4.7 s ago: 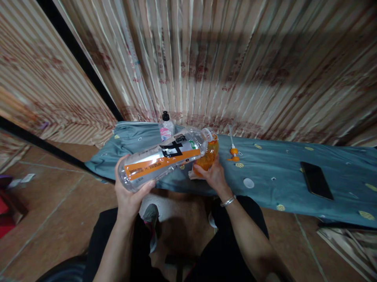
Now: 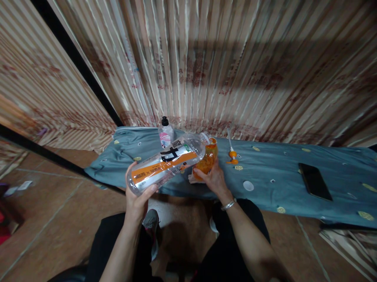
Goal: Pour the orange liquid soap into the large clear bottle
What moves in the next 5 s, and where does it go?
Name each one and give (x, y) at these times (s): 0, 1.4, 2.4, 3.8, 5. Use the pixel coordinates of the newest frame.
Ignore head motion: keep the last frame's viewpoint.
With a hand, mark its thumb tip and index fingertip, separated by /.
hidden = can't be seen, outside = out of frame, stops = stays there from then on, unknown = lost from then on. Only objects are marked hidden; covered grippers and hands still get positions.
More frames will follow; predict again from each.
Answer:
left hand: (156, 184)/(137, 163) (145, 181)/(130, 159) (144, 182)/(128, 161) (146, 180)/(133, 164) (149, 181)/(135, 162)

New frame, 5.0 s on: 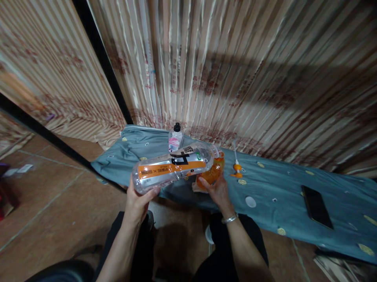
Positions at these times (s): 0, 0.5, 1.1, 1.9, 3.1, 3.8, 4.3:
left hand: (161, 186)/(145, 164) (161, 186)/(145, 163) (160, 186)/(145, 164) (160, 186)/(150, 171) (160, 186)/(145, 169) stops

